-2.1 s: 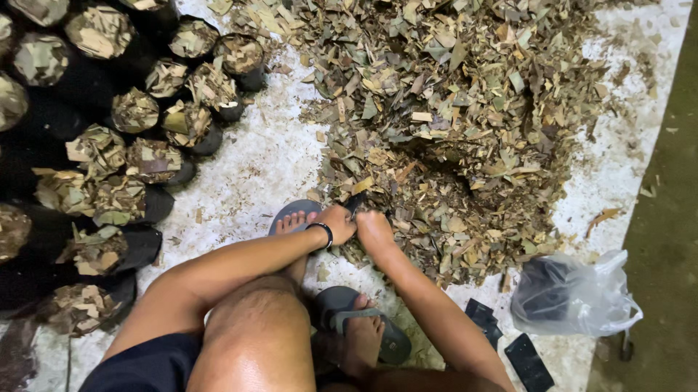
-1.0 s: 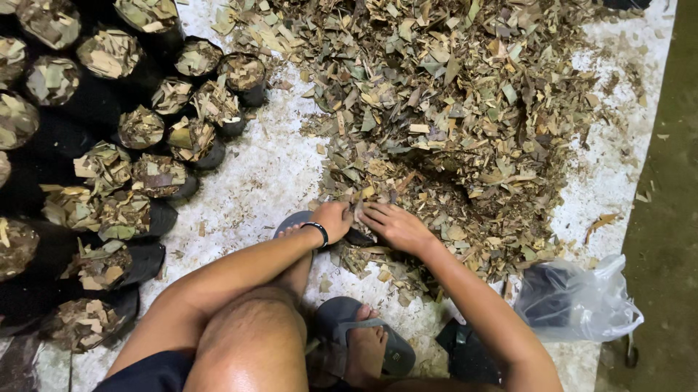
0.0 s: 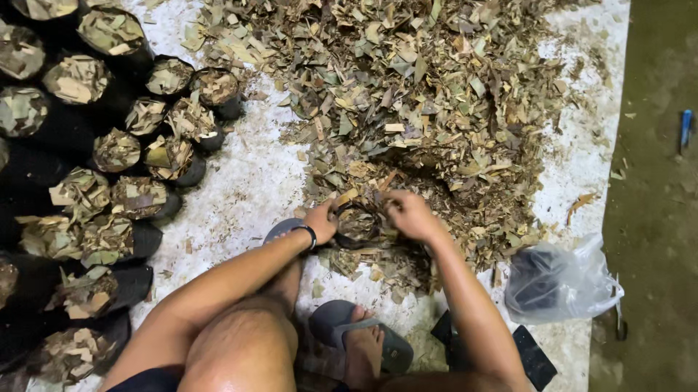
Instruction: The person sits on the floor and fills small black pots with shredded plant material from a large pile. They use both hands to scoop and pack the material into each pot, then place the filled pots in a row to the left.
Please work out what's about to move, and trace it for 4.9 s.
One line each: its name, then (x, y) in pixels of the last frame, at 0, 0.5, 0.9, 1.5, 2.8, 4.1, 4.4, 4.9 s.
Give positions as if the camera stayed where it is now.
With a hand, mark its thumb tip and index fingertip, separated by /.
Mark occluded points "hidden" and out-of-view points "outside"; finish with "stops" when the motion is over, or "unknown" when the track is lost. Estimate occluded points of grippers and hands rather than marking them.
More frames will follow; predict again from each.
left hand: (335, 217)/(335, 207) (352, 231)/(347, 218) (351, 195)/(351, 191) (348, 224)/(356, 216) (364, 219)/(367, 215) (348, 207)/(350, 205) (347, 208)/(352, 203) (336, 218)/(328, 212)
right hand: (388, 209)/(376, 198) (397, 209)/(394, 186) (401, 205)/(397, 190) (388, 204)/(395, 206) (400, 197)/(402, 196) (361, 243)/(352, 227) (363, 239)/(360, 236) (357, 249)/(356, 224)

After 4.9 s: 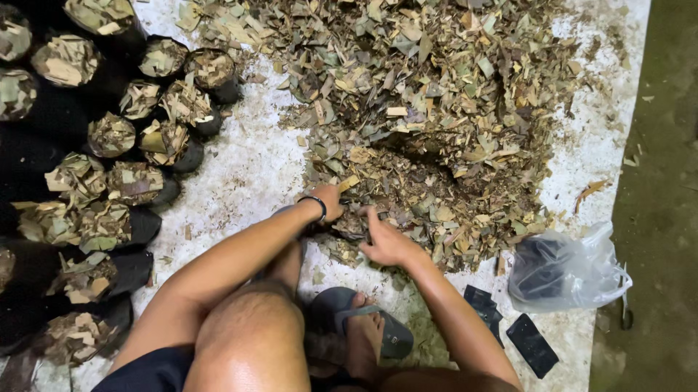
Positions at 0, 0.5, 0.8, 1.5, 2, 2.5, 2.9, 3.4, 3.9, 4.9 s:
left hand: (339, 210)/(331, 205) (343, 220)/(331, 226) (338, 223)/(329, 215) (337, 218)/(327, 216) (345, 223)/(336, 222) (349, 217)/(357, 215) (327, 207)/(319, 196) (353, 245)/(342, 257) (342, 243)/(331, 250) (340, 244)/(331, 256)
right hand: (360, 244)/(359, 218) (354, 240)/(349, 218) (356, 235)/(356, 236) (348, 239)/(338, 221) (350, 238)/(353, 241) (357, 237)/(356, 232) (380, 250)/(347, 222) (360, 246)/(349, 232) (353, 239)/(355, 240) (346, 248)/(346, 236)

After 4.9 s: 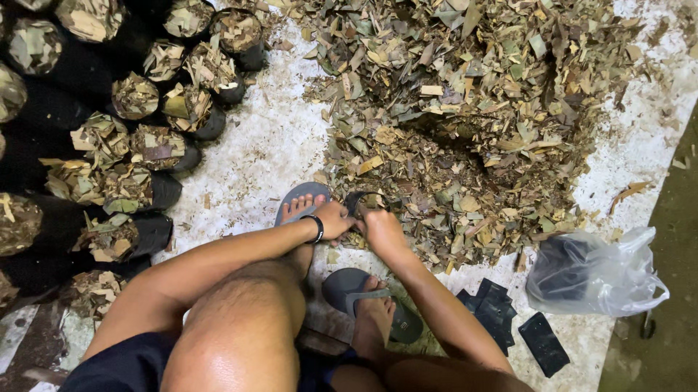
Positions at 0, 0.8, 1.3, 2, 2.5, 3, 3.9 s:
small black plastic pot: (365, 207) (377, 205) (389, 216) (425, 248) stops
left hand: (355, 221)/(344, 231) (366, 225)/(357, 202) (417, 212)/(436, 176) (425, 157)/(433, 134) (426, 178)/(420, 184) (419, 177)/(412, 185) (402, 164)/(413, 172)
right hand: (360, 226)/(362, 213) (393, 214)/(388, 195) (481, 193)/(435, 167) (591, 195)/(523, 127) (502, 227)/(477, 157) (487, 212)/(466, 150) (443, 226)/(435, 162)

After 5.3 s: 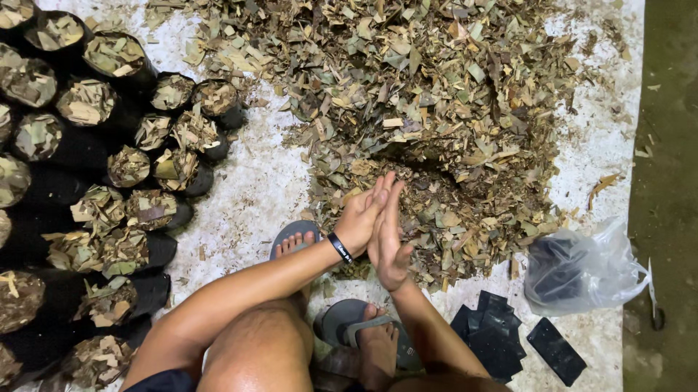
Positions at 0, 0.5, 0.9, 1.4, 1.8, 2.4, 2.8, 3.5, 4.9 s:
small black plastic pot: (366, 243) (366, 243) (366, 243) (366, 243) (366, 243) (367, 236) (370, 231) (352, 231) (357, 232)
left hand: (384, 193)/(398, 196) (391, 214)/(402, 195) (390, 210)/(391, 206) (370, 175)/(379, 180) (352, 147)/(375, 157) (358, 231)/(367, 222) (359, 237)/(363, 229) (353, 218)/(357, 208) (351, 222)/(351, 217)
right hand: (416, 251)/(401, 181) (470, 237)/(420, 174) (464, 226)/(402, 173) (409, 219)/(397, 169) (366, 214)/(374, 176) (388, 225)/(376, 176) (387, 213)/(384, 201) (373, 227)/(377, 219) (377, 228)/(378, 222)

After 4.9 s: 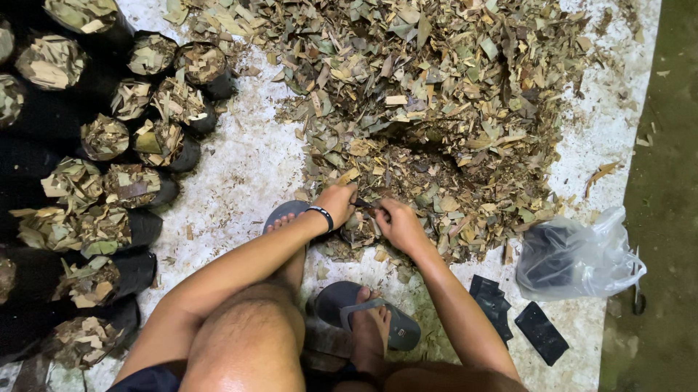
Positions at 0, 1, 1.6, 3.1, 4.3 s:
left hand: (350, 206)/(351, 201) (345, 223)/(336, 217) (338, 210)/(333, 208) (337, 223)/(332, 218) (336, 213)/(336, 208)
right hand: (378, 214)/(379, 208) (383, 221)/(380, 220) (352, 245)/(343, 225) (361, 242)/(342, 224) (348, 238)/(346, 214)

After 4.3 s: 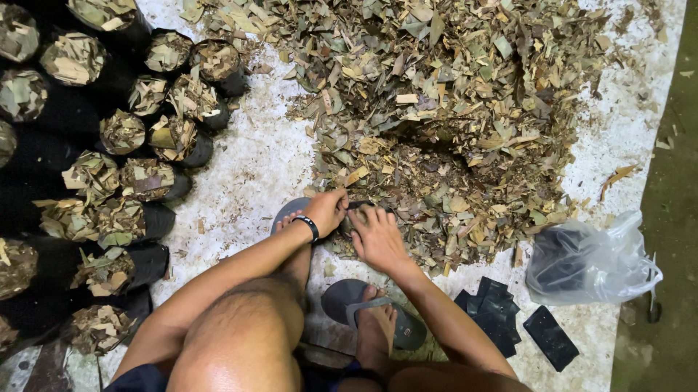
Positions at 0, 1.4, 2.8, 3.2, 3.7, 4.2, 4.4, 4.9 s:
small black plastic pot: (354, 218) (357, 212) (361, 218) (363, 219) (365, 215) (369, 217) (367, 216) (368, 210)
left hand: (343, 209)/(343, 205) (346, 226)/(358, 207) (346, 218)/(351, 209) (349, 222)/(357, 199) (345, 219)/(362, 194) (347, 220)/(362, 194) (348, 219)/(363, 193) (353, 212)/(366, 188)
right hand: (354, 234)/(352, 210) (354, 226)/(356, 213) (356, 225)/(361, 207) (362, 222)/(366, 206) (405, 202)/(407, 161) (415, 195)/(407, 182) (423, 194)/(415, 184) (403, 188)/(397, 168)

